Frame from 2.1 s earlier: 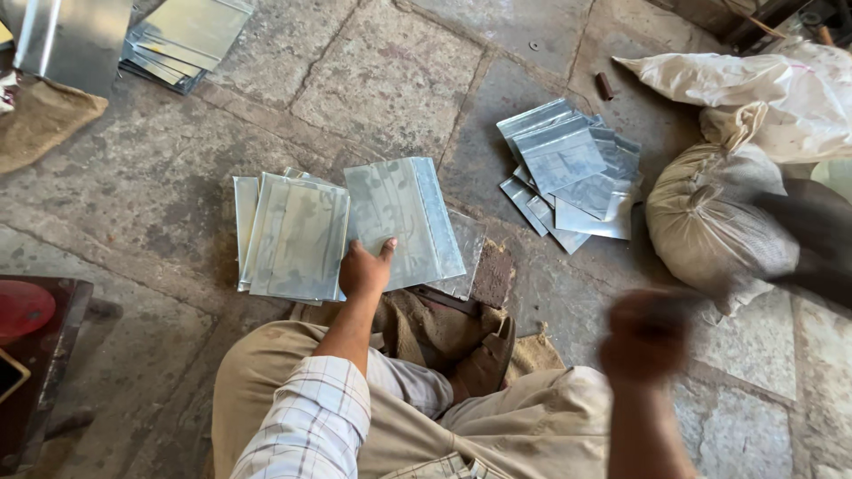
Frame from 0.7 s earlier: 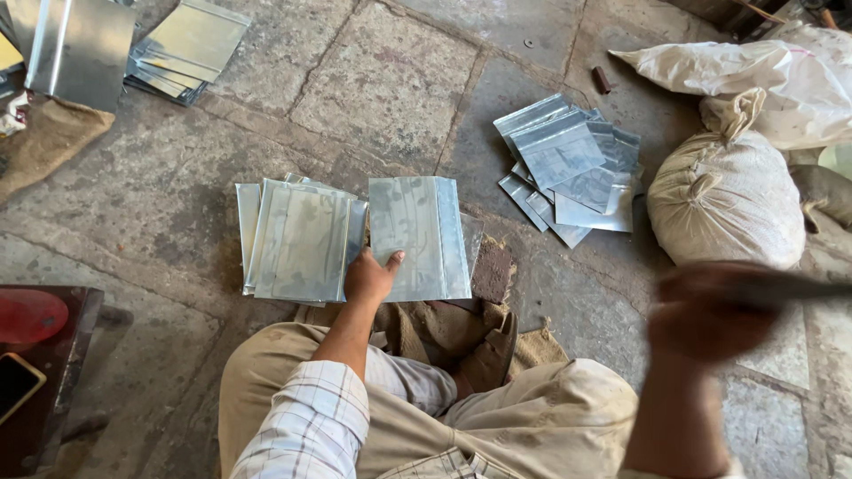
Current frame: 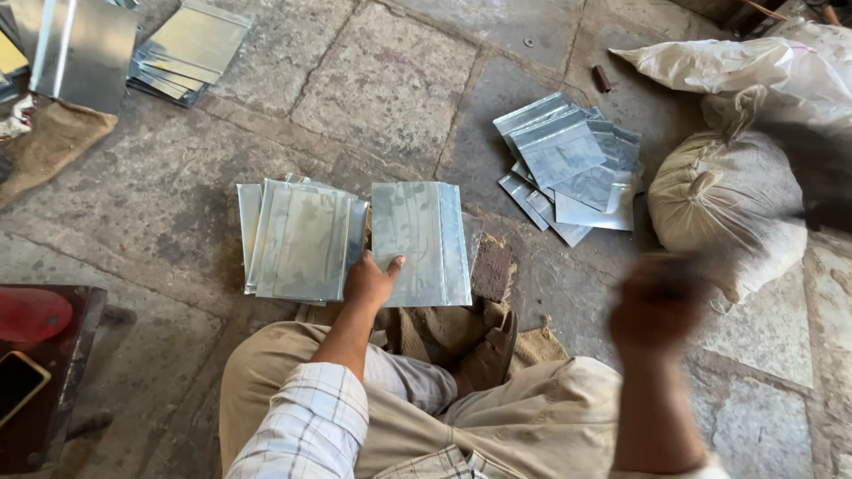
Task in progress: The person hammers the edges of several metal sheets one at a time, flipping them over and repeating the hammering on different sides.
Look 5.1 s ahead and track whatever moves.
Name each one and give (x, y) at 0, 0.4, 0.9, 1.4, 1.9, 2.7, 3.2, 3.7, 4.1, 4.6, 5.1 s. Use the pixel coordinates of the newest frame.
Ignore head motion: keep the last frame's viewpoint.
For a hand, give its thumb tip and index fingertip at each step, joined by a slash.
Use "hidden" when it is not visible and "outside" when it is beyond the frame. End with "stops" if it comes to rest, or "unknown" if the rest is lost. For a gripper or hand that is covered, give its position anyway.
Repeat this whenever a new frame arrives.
metal hammer: (752, 226) (481, 281) (780, 400) (755, 294) (509, 266) (489, 270) (746, 428) (783, 294) (478, 284) (843, 387) (668, 205)
silver metal sheet with folded edge: (421, 243) (421, 243) (424, 257) (424, 267) (423, 267) (425, 277) (424, 283) (425, 285) (423, 286) (421, 291) (421, 294)
left hand: (411, 253)/(370, 249) (408, 254)/(365, 225) (411, 267)/(365, 232) (412, 276)/(368, 241) (411, 275)/(366, 241) (410, 281)/(369, 244) (410, 287)/(370, 248) (407, 293)/(362, 254) (405, 293)/(358, 255) (405, 300)/(354, 265) (406, 303)/(353, 267)
right hand: (632, 280)/(642, 275) (500, 329)/(506, 323) (667, 323)/(664, 308) (723, 293)/(698, 303) (511, 324)/(518, 321) (506, 329)/(509, 326) (626, 325)/(631, 318) (689, 295)/(675, 298) (505, 319)/(512, 315) (754, 327)/(771, 312) (611, 279)/(615, 286)

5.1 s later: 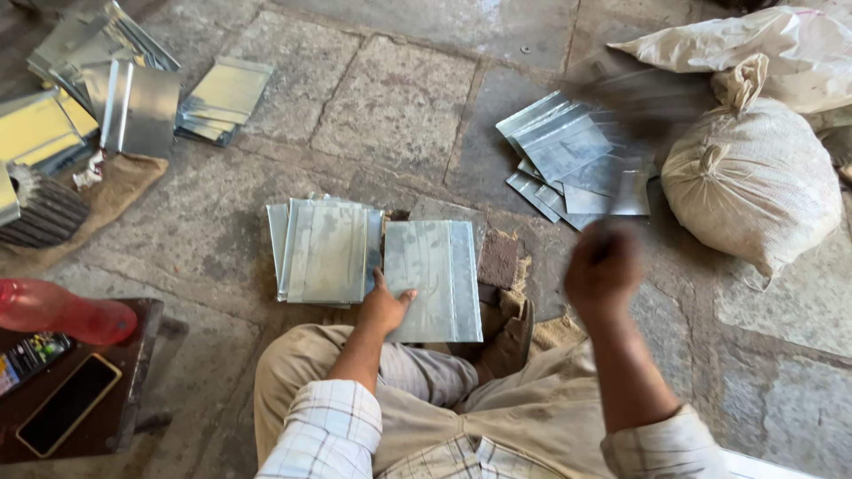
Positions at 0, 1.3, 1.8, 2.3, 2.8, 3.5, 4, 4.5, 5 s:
metal hammer: (626, 153) (514, 188) (488, 228) (477, 238) (542, 276) (544, 281) (566, 290) (583, 280) (524, 273)
silver metal sheet with folded edge: (433, 281) (433, 278) (433, 277) (432, 276) (428, 268) (400, 219) (537, 124) (586, 185) (586, 185)
left hand: (418, 289)/(369, 261) (417, 287)/(369, 259) (416, 288)/(374, 259) (414, 283)/(376, 254) (399, 254)/(398, 248) (396, 237)/(407, 237) (554, 176)/(541, 146) (500, 206)/(494, 193) (286, 237)/(291, 237)
right hand: (586, 229)/(590, 236) (524, 244)/(531, 245) (501, 274)/(509, 261) (498, 287)/(506, 271) (526, 310)/(538, 312) (516, 314)/(514, 316) (533, 298)/(542, 304) (553, 293)/(558, 293) (497, 298)/(513, 295)

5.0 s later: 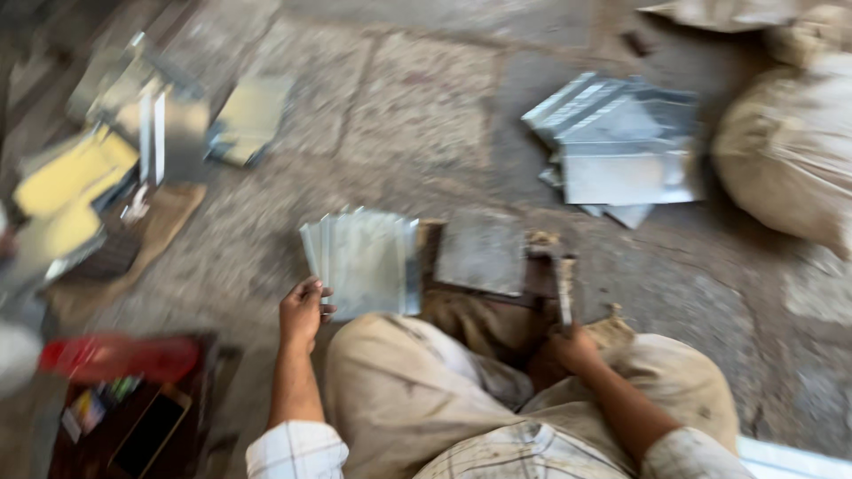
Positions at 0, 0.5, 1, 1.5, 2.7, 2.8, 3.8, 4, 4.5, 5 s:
metal hammer: (566, 290) (536, 285) (541, 284) (541, 283) (538, 281) (537, 280) (539, 279) (539, 282) (560, 288) (560, 313)
silver metal sheet with folded edge: (371, 265) (371, 265) (371, 265) (371, 265) (332, 273) (330, 273) (342, 229) (403, 214) (465, 250) (471, 261)
left hand: (325, 274)/(329, 271) (338, 310)/(341, 315) (335, 296)/(349, 305) (342, 292)/(339, 304) (304, 300)/(318, 317) (306, 296)/(319, 314) (332, 233)/(335, 228) (392, 235)/(393, 228) (491, 303)/(494, 318) (453, 271)/(416, 270)
right hand: (539, 318)/(555, 312) (514, 322)/(519, 319) (514, 324)/(521, 314) (516, 328)/(522, 318) (509, 323)/(518, 313) (509, 322)/(517, 312) (503, 318)/(509, 319) (508, 317)/(513, 310) (538, 321)/(544, 323) (545, 344)/(545, 338)

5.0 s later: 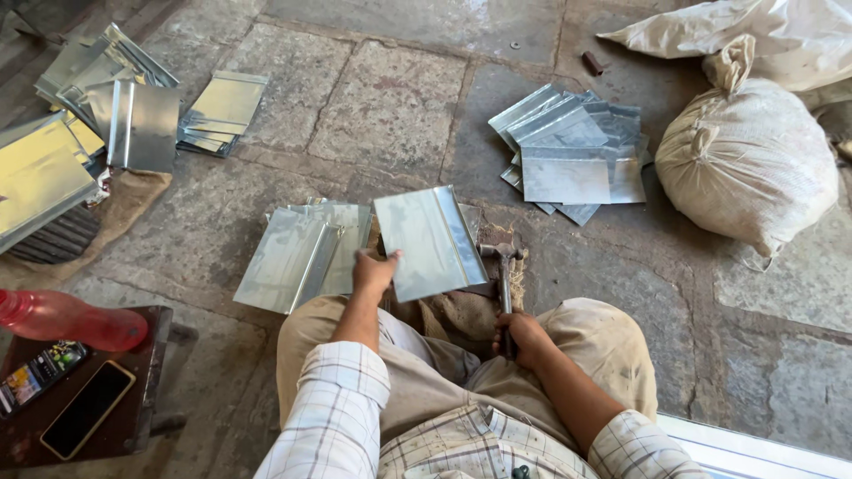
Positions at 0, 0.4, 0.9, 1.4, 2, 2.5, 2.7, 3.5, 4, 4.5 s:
metal hammer: (505, 283) (503, 279) (501, 273) (712, 279) (506, 230) (486, 274) (492, 244) (473, 256) (703, 315) (681, 141)
silver metal sheet with folded edge: (429, 243) (424, 243) (379, 233) (377, 227) (383, 225) (384, 226) (384, 222) (387, 228) (397, 231) (405, 234)
left hand: (407, 244)/(373, 245) (396, 244)/(388, 245) (368, 236)/(349, 238) (370, 233)/(344, 229) (372, 234)/(350, 231) (377, 233)/(348, 236) (380, 232)/(347, 233) (374, 238)/(345, 247) (381, 238)/(351, 241) (387, 240)/(356, 239)
right hand: (489, 312)/(491, 308) (483, 308)/(486, 306) (487, 309)/(489, 305) (695, 292)/(655, 254) (516, 283)/(520, 280) (489, 309)/(492, 303) (506, 303)/(509, 297) (495, 305)/(498, 298) (627, 261)/(600, 244) (630, 232)/(609, 227)

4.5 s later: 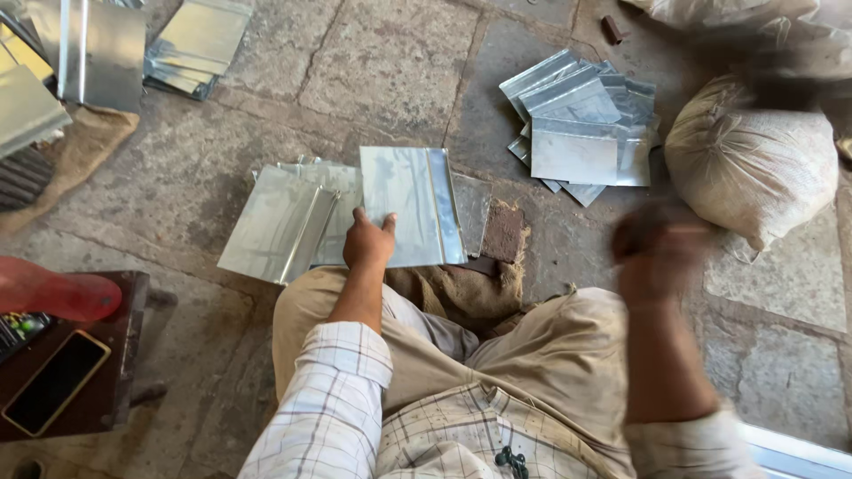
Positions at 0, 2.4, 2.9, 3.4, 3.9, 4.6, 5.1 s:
metal hammer: (745, 140) (790, 182) (526, 191) (684, 288) (778, 132) (642, 152) (526, 228)
silver metal sheet with folded edge: (411, 206) (418, 224) (419, 226) (425, 230) stops
left hand: (395, 213)/(360, 209) (403, 221)/(367, 208) (403, 220)/(368, 207) (407, 223)/(375, 208) (408, 223)/(373, 208) (405, 222)/(373, 208) (408, 221)/(376, 200)
right hand: (672, 232)/(647, 223) (698, 210)/(675, 214) (544, 234)/(532, 260) (611, 234)/(582, 227) (726, 189)/(685, 214) (628, 221)/(597, 227) (535, 231)/(530, 248)

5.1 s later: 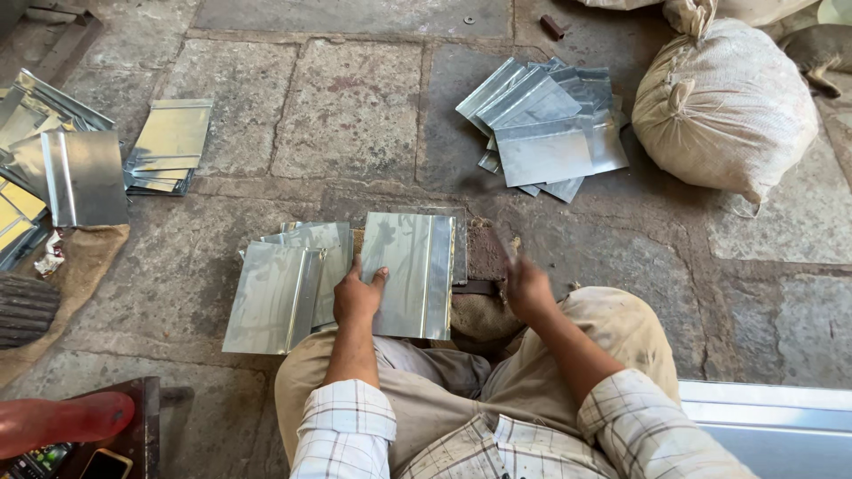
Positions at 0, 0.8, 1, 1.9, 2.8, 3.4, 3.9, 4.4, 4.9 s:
metal hammer: (503, 247) (482, 217) (473, 193) (558, 94) (504, 204) (604, 152) (548, 77) (481, 189) (485, 222)
right hand: (512, 249)/(512, 266) (493, 222)/(488, 224) (491, 223)/(492, 211) (543, 147)/(546, 131) (503, 219)/(499, 224) (560, 189)/(549, 193) (547, 143)/(550, 138) (497, 226)/(500, 223) (493, 237)/(490, 234)

